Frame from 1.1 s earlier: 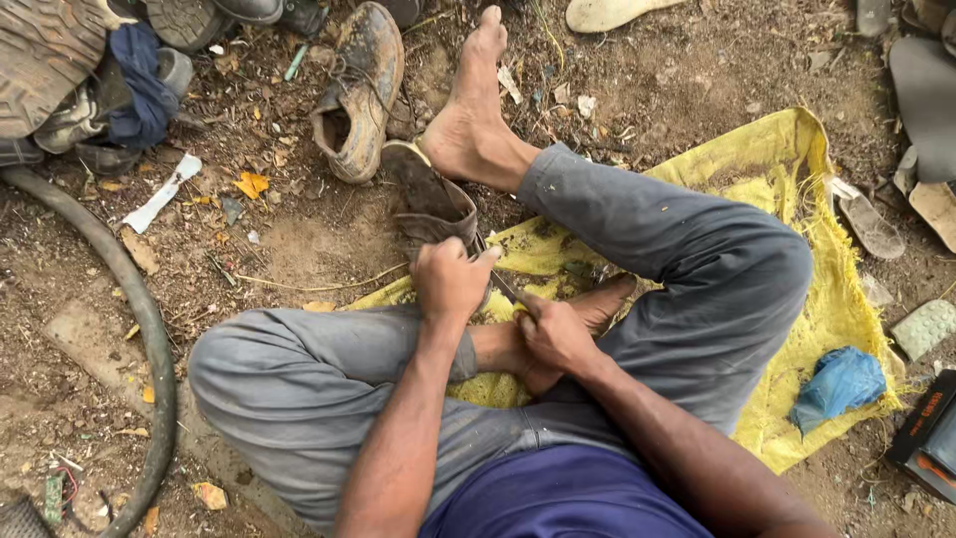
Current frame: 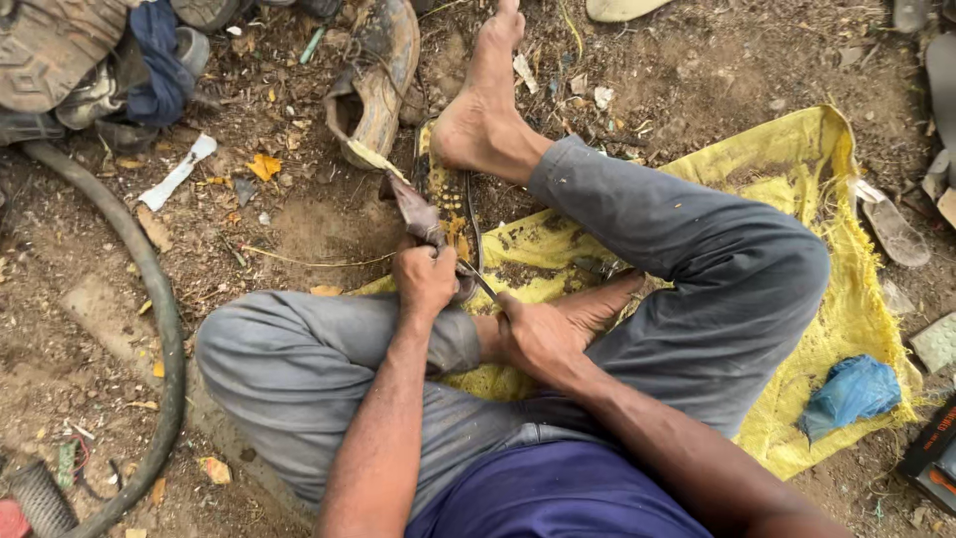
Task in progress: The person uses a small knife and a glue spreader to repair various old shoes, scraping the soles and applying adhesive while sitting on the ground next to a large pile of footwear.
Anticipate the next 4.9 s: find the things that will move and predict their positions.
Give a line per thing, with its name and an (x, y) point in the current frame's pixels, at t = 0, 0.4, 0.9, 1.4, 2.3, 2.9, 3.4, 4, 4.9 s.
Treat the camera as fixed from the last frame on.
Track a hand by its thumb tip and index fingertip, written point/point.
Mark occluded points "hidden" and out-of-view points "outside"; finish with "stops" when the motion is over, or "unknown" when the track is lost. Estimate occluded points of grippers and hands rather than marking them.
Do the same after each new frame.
small knife with yellow handle: (485, 288) (522, 288) (495, 243) (495, 243) (495, 243) (495, 243) (495, 243) (491, 244) (461, 208)
brown shoe upper with pale green insole: (414, 206) (403, 203) (383, 187) (349, 177) (304, 130) (264, 98) (271, 105) (246, 108) (342, 163)
black and yellow shoe sole: (453, 206) (453, 206) (429, 186) (408, 186) (379, 177) (363, 159) (352, 168) (354, 168) (446, 176)
left hand: (449, 244)/(442, 264) (439, 244)/(436, 266) (400, 221)/(389, 239) (351, 187)/(343, 206) (299, 180)/(293, 190) (257, 124)/(260, 142) (266, 111)/(263, 142) (292, 156)/(277, 176) (373, 166)/(388, 180)
right hand: (507, 314)/(502, 292) (523, 318)/(522, 293) (436, 269)/(420, 241) (394, 261)/(385, 241) (376, 309)/(361, 287) (286, 190)/(280, 175) (315, 215)/(297, 189) (487, 267)/(499, 260) (460, 219)/(454, 197)

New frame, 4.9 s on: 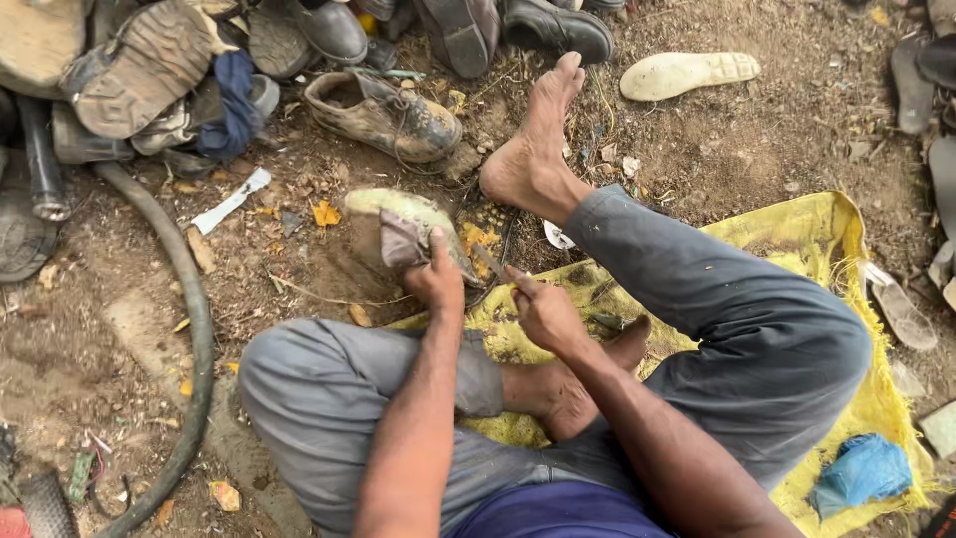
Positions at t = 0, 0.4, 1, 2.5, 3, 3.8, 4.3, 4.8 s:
small knife with yellow handle: (505, 273) (492, 280) (505, 316) (501, 324) (527, 323) (510, 237) (519, 289) (566, 277)
brown shoe upper with pale green insole: (406, 229) (408, 239) (415, 237) (435, 234) (436, 251) (473, 306) (455, 350) (474, 363)
left hand: (435, 234)/(445, 246) (430, 239)/(441, 253) (419, 232)/(428, 243) (442, 226)/(421, 250) (494, 232)/(463, 224) (500, 305)/(461, 320) (518, 354)/(483, 375) (537, 374)/(504, 400)
right hand: (514, 291)/(508, 268) (504, 290)/(489, 266) (521, 320)/(506, 301) (526, 355)/(519, 306) (552, 343)/(543, 295) (553, 253)/(531, 227) (563, 308)/(533, 281) (612, 304)/(583, 276)

